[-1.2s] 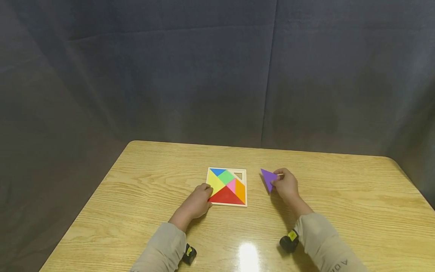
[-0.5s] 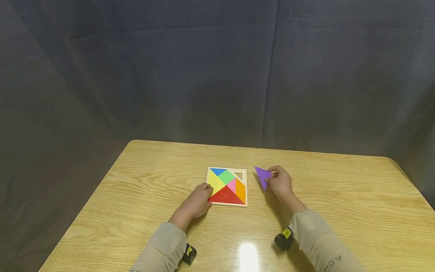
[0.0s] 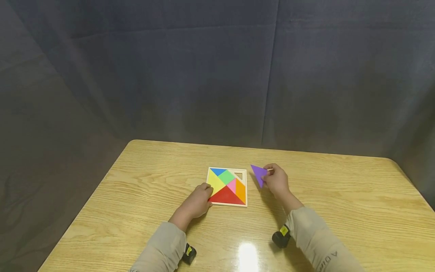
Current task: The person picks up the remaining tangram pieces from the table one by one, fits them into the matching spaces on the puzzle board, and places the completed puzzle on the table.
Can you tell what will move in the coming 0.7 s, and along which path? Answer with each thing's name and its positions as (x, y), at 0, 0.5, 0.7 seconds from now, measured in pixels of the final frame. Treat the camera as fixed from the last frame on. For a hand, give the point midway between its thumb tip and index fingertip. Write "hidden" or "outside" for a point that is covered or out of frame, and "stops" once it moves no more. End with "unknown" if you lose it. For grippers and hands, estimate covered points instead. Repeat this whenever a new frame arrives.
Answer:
purple triangle tangram piece: (260, 174) (253, 170) (251, 170)

